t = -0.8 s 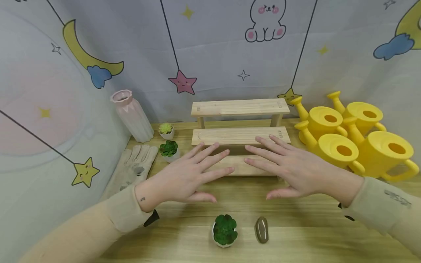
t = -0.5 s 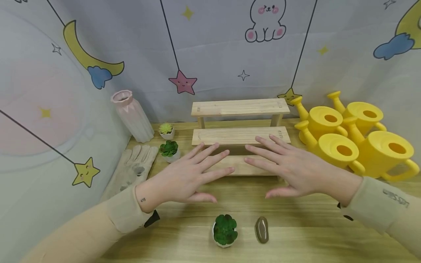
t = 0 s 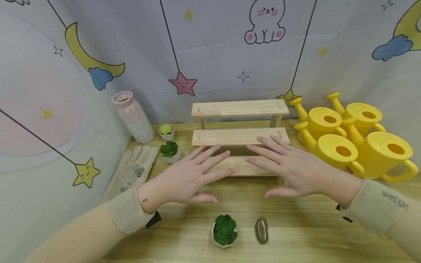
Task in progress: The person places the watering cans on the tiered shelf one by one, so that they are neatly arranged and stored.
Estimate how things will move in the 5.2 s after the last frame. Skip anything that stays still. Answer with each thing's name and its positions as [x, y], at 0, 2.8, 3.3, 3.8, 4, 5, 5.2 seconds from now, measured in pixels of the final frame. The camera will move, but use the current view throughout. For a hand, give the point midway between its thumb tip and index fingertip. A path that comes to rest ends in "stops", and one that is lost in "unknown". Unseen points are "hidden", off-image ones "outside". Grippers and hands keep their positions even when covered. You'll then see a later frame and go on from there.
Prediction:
yellow watering can: [384, 155] [385, 156] [369, 129] [347, 89] [298, 87] [217, 90] [214, 90]
right hand: [256, 176] [401, 170] unknown

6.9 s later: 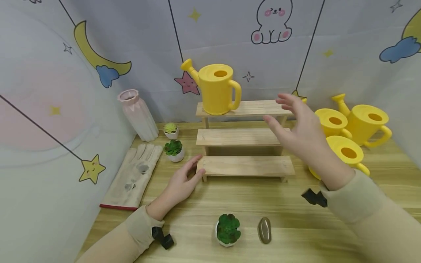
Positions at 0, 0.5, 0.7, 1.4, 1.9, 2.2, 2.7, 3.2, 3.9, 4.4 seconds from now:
yellow watering can: [342, 154] [342, 154] [342, 154] [342, 154] [337, 160] [337, 160] [347, 152] [336, 119] [290, 90] [281, 87]
right hand: [270, 107] [346, 135] [358, 143] [355, 166] [355, 171] [356, 174] [367, 169] [356, 136] [309, 99] [299, 92]

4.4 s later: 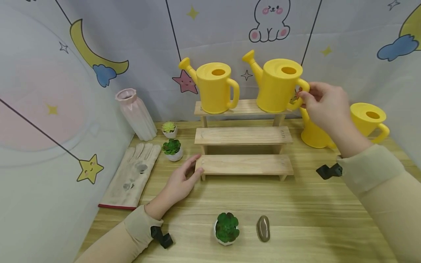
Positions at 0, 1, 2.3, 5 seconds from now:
yellow watering can: [365, 121] [365, 121] [365, 121] [330, 85]
right hand: [297, 91] [293, 87] [386, 121] [340, 115]

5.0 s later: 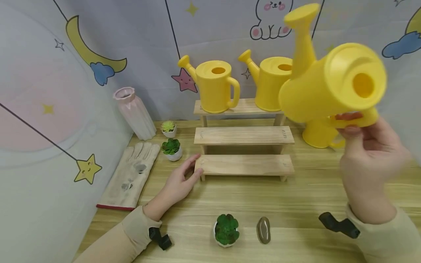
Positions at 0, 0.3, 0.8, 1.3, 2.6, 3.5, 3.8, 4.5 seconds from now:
yellow watering can: [334, 84] [255, 114] [221, 124] [218, 124] stops
right hand: [345, 116] [280, 132] [241, 135] [237, 134] [239, 133] [337, 129] [349, 130] [344, 134]

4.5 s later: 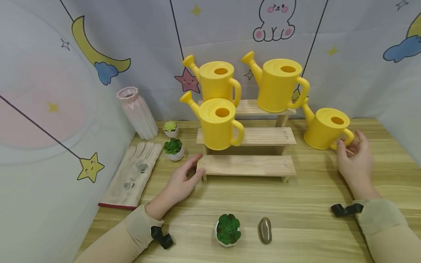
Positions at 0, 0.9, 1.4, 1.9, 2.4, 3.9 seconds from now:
yellow watering can: [327, 129] [331, 128] [360, 101] [359, 95] [304, 115] hidden
right hand: [345, 135] [342, 140] [365, 125] [358, 127] [320, 136] unknown

